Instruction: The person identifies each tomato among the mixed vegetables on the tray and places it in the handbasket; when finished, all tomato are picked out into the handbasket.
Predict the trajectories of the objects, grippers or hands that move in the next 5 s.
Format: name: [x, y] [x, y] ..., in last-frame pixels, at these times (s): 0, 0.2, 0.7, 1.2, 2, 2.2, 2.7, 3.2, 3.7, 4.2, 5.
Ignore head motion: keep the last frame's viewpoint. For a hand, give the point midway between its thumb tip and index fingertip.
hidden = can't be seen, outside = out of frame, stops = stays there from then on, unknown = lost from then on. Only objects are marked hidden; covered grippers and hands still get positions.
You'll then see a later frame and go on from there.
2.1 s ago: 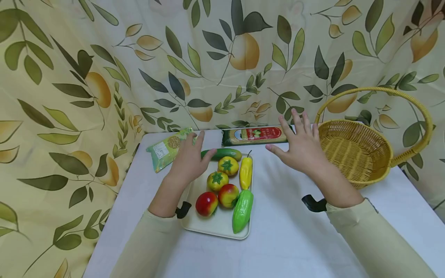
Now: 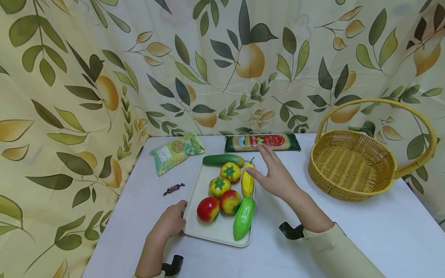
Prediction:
red and yellow tomato: [231, 202] [231, 202] [231, 202] [231, 202] [231, 202] [231, 202] [231, 202] [230, 200] [228, 194] [227, 189] [229, 179]
right hand: [259, 156] [258, 158] [251, 167] [245, 175] [235, 191] [234, 195] [233, 201] [233, 198] [232, 191] [233, 186] [236, 174]

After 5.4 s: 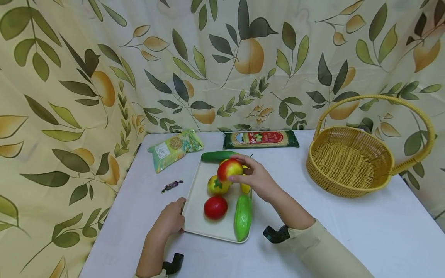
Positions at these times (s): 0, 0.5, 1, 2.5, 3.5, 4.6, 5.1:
red and yellow tomato: [229, 171] [233, 169] [237, 165] [256, 154] [275, 145] [295, 143] [302, 143]
right hand: [237, 166] [241, 163] [245, 158] [265, 148] [284, 139] [304, 137] [312, 136]

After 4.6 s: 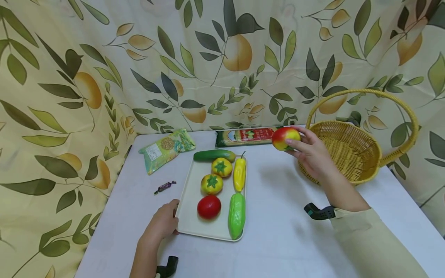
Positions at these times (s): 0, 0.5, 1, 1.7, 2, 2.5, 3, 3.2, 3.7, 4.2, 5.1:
red and yellow tomato: [286, 139] [292, 139] [298, 137] [307, 136] [312, 136] [318, 136] [320, 139] [321, 141] [327, 146] [328, 150] [329, 158]
right hand: [294, 132] [302, 132] [307, 131] [315, 129] [318, 128] [325, 130] [327, 134] [326, 135] [331, 140] [330, 146] [331, 155]

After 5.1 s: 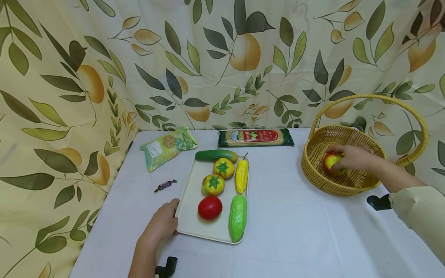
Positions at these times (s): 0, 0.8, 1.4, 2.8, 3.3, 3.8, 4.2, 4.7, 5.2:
right hand: [335, 160] [339, 157] [346, 141] [332, 132] [322, 133] [315, 135] [306, 138] [296, 141] [287, 145]

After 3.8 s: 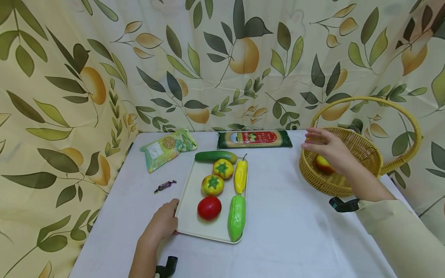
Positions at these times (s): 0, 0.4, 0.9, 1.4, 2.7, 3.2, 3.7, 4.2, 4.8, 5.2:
right hand: [312, 136] [304, 139] [294, 142] [285, 145] [258, 160] [249, 164] [243, 168] [238, 175] [232, 183] [227, 188]

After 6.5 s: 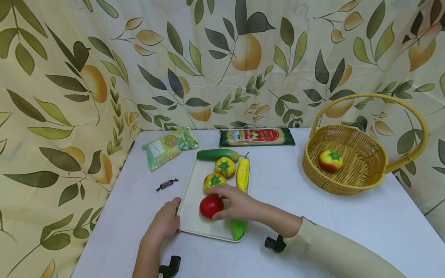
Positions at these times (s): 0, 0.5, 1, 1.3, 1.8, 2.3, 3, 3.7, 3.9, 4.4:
mostly red tomato: [211, 206] [211, 206] [209, 206] [209, 207] [206, 208] [205, 199] [202, 189] [202, 183] [203, 181] [206, 178]
right hand: [216, 204] [215, 211] [214, 211] [214, 212] [213, 211] [212, 201] [211, 188] [212, 180] [213, 178] [215, 175]

